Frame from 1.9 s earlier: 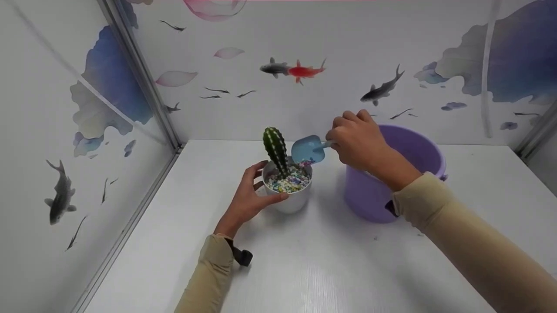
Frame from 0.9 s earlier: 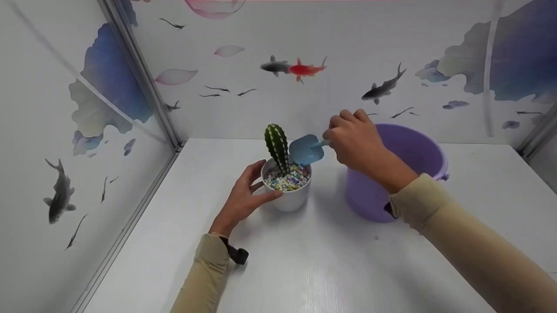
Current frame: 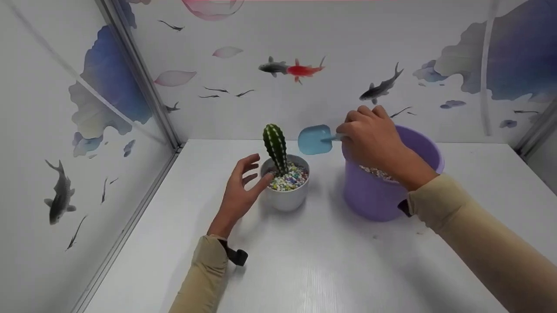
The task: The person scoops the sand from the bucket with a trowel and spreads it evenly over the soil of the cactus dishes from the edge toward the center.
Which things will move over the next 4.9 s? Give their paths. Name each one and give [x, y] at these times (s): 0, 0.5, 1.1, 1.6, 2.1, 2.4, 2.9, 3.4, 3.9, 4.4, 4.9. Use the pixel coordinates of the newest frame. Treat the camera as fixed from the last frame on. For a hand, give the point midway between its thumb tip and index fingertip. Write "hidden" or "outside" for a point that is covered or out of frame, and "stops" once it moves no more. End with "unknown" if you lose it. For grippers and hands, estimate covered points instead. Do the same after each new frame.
light blue trowel: [321, 139] [352, 129] [386, 143] [387, 159] [386, 164] [383, 170] [383, 172] [381, 173] [381, 171] [377, 169] [380, 163]
left hand: [269, 166] [280, 167] [320, 169] [344, 170] [360, 170] stops
right hand: [343, 138] [377, 133] [409, 144] [411, 154] [405, 159] [402, 171] [398, 174] [390, 178] [388, 174] [391, 170] [398, 163]

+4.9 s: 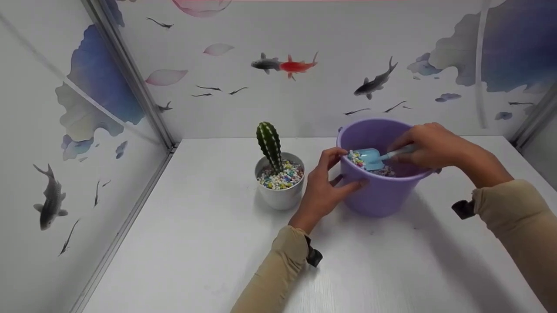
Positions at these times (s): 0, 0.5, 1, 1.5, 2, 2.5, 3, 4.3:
light blue trowel: [375, 159] [380, 152] [382, 149] [375, 142] [361, 142] [343, 144] [331, 145] [320, 148]
left hand: [358, 167] [358, 167] [355, 168] [346, 170] [326, 178] [283, 170] [277, 172] [278, 174]
right hand: [393, 159] [401, 154] [403, 152] [397, 147] [383, 145] [365, 145] [353, 147] [341, 146]

